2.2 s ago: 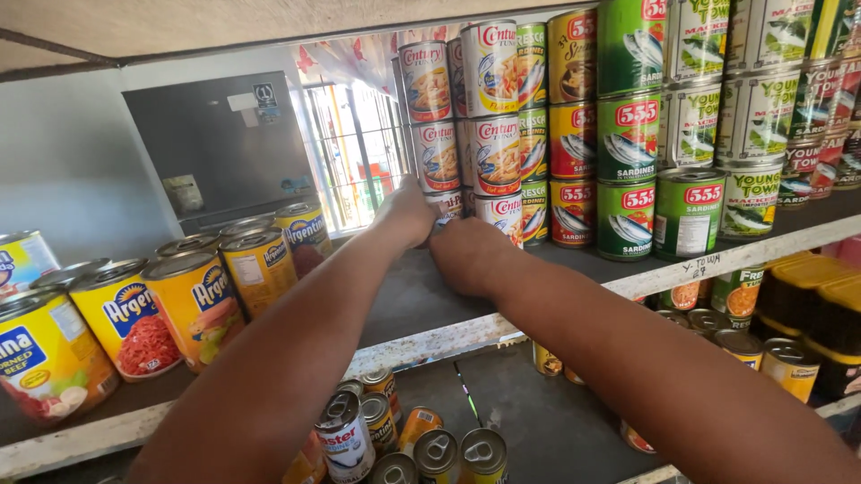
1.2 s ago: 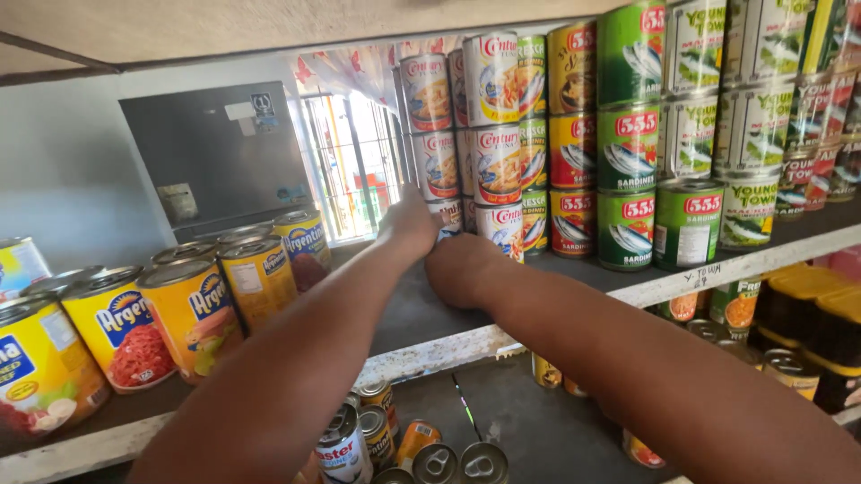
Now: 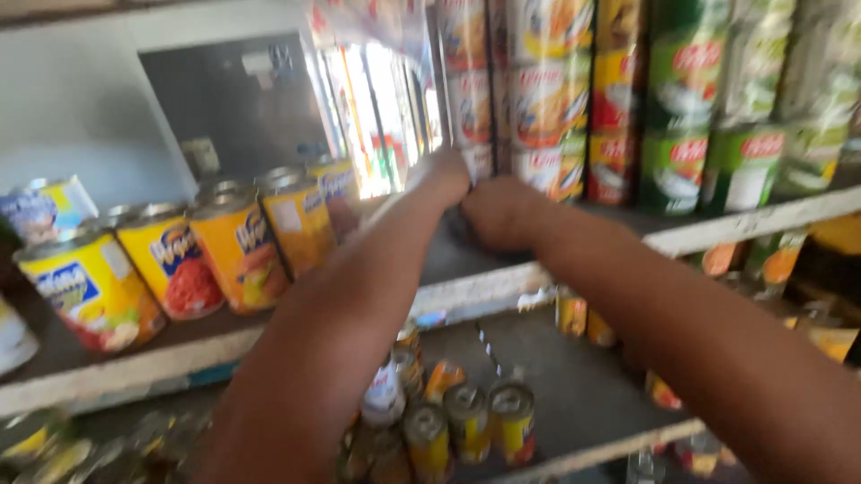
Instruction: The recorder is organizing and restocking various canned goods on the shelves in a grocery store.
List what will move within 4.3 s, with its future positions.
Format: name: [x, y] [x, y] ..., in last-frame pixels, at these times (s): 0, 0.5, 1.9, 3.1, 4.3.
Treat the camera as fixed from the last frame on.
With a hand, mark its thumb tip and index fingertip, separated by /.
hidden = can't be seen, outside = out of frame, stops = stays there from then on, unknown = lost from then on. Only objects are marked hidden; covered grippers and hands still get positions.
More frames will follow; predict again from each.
white Master can: [382, 393] [382, 393] [398, 378] outside outside
right hand: [478, 227]/[479, 223] [557, 290]/[557, 284] outside/[493, 466] outside outside

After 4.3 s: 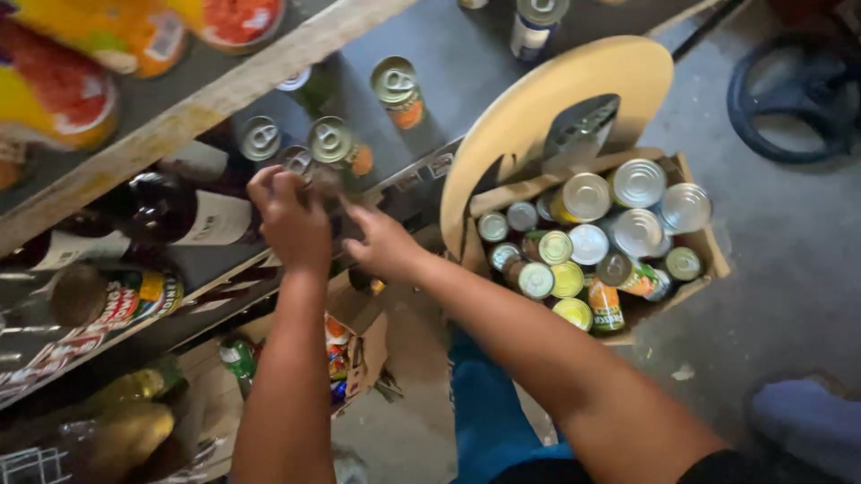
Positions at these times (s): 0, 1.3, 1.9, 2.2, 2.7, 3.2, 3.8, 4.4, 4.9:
white Master can: [301, 167] [318, 188] stops
green Fresca tuna can: hidden [548, 251] [546, 247] [548, 249] [550, 269] [546, 261] [544, 259] [545, 269] [549, 259]
green Fresca tuna can: hidden [505, 276] [479, 291] [489, 288] [496, 278] [512, 288] [522, 295] hidden hidden
left hand: [317, 188]/[300, 185] [512, 279]/[481, 257] [489, 289]/[471, 274] [496, 290]/[467, 271] [513, 286]/[478, 262] [525, 298]/[500, 267] [535, 311]/[506, 272] [557, 271]/[533, 253] [577, 282]/[556, 255]
right hand: [347, 244]/[343, 198] [557, 261]/[547, 223] [554, 263]/[556, 220] [562, 264]/[559, 224] [556, 282]/[570, 253] [562, 268]/[585, 257] [578, 264]/[561, 260] [548, 295]/[546, 258] [548, 288]/[543, 247]

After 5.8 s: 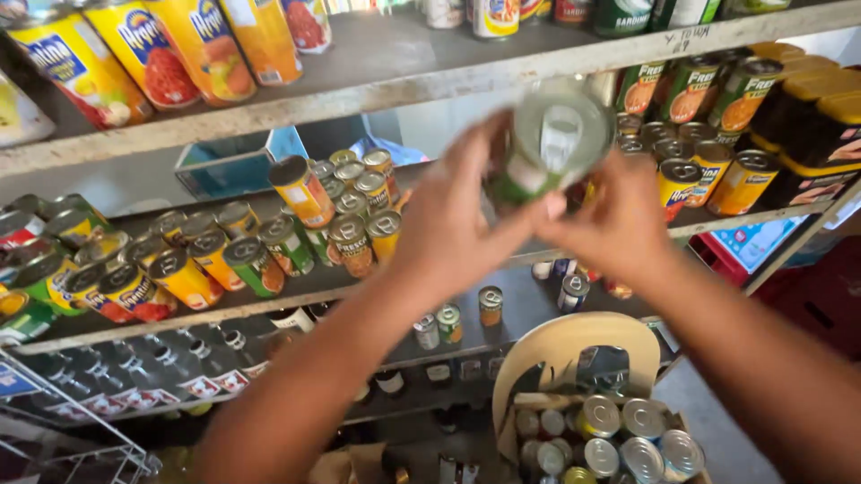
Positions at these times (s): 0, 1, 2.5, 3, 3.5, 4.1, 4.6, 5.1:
green Fresca tuna can: [545, 145] [425, 5] [455, 35] [445, 27] stops
orange Argentina meat loaf can: [209, 51] [209, 51] [209, 51] [209, 51] [240, 12] [234, 11] [242, 42] [253, 81]
orange Argentina meat loaf can: [264, 40] [264, 40] [264, 40] [264, 40] [283, 23] [298, 34] [304, 40] [317, 78]
left hand: [555, 203]/[508, 107] [434, 22]/outside [437, 33]/[422, 45] unknown
right hand: [527, 212]/[548, 157] [410, 63]/[443, 26] [440, 60]/[473, 22] [474, 33]/[486, 31] outside [272, 15]/outside [284, 29]/[305, 45] [343, 88]/[347, 71]

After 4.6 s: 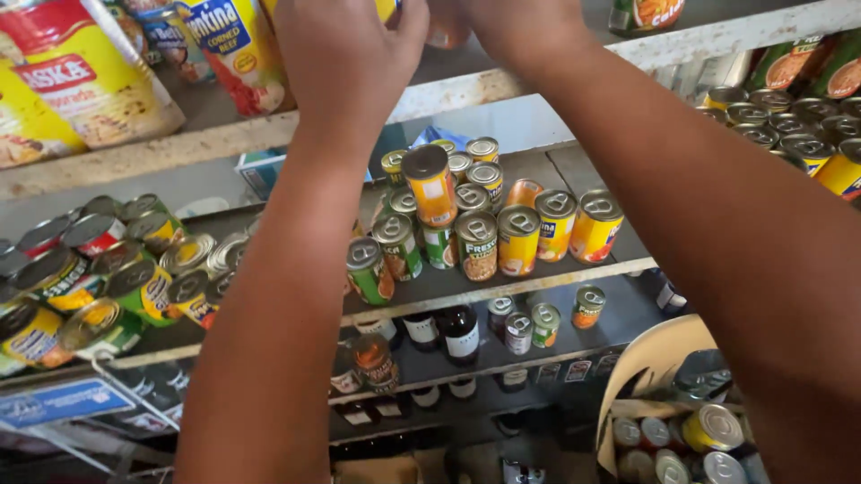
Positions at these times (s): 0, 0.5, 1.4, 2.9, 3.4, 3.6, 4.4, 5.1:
orange Argentina meat loaf can: [423, 27] [472, 81] [699, 234] [690, 208] hidden hidden hidden [773, 224]
orange Argentina meat loaf can: [447, 24] [560, 68] [743, 223] [703, 200] [703, 194] [705, 194] [713, 196] [734, 202]
yellow 555 Spanish sardines can: [661, 146] [661, 146] [661, 146] [661, 146] [660, 129] [655, 132] [678, 154] [801, 150]
right hand: [442, 10]/[458, 30] [649, 84]/[672, 58] [738, 252]/[787, 232] [727, 168]/[722, 147] [653, 145]/[661, 109] [661, 142]/[663, 110] [688, 168]/[685, 139] [814, 160]/[828, 104]

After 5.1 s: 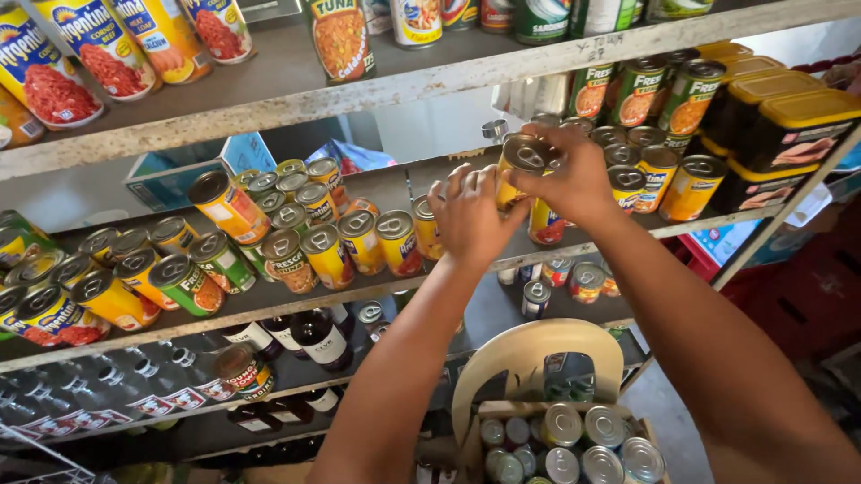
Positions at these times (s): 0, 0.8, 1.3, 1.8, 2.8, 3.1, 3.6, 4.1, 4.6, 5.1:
yellow 555 Spanish sardines can: [519, 171] outside outside outside outside outside hidden hidden hidden hidden
left hand: [531, 203]/[492, 169] outside outside outside outside outside [577, 141]/[584, 130] [500, 302]/[499, 296] [507, 407]/[508, 403] [521, 476]/[509, 445]
right hand: [512, 180]/[526, 133] outside outside outside outside outside [590, 159]/[592, 149] [509, 307]/[504, 298] [531, 415]/[529, 407] [551, 457]/[546, 439]

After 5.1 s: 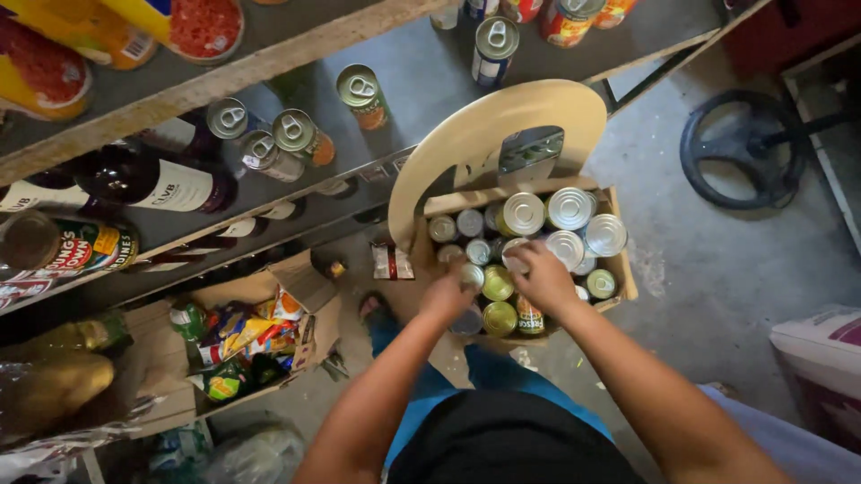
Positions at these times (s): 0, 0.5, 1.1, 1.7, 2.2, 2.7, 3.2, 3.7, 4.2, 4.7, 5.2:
green Fresca tuna can: [470, 278] [477, 277] [473, 264] [486, 260] [471, 257] [462, 260] [473, 251] [396, 231] hidden hidden hidden
left hand: [477, 286]/[463, 255] [475, 269]/[473, 257] [443, 254]/[450, 253] [490, 285]/[485, 259] [486, 275]/[459, 246] [479, 279]/[451, 249] [493, 269]/[471, 231] [440, 269]/[388, 172] unknown
right hand: [511, 271]/[505, 252] [488, 298]/[484, 260] [488, 276]/[492, 248] [508, 249]/[505, 242] [524, 269]/[520, 251] [502, 312]/[499, 291] [479, 290]/[482, 233] [407, 278]/[418, 181] unknown

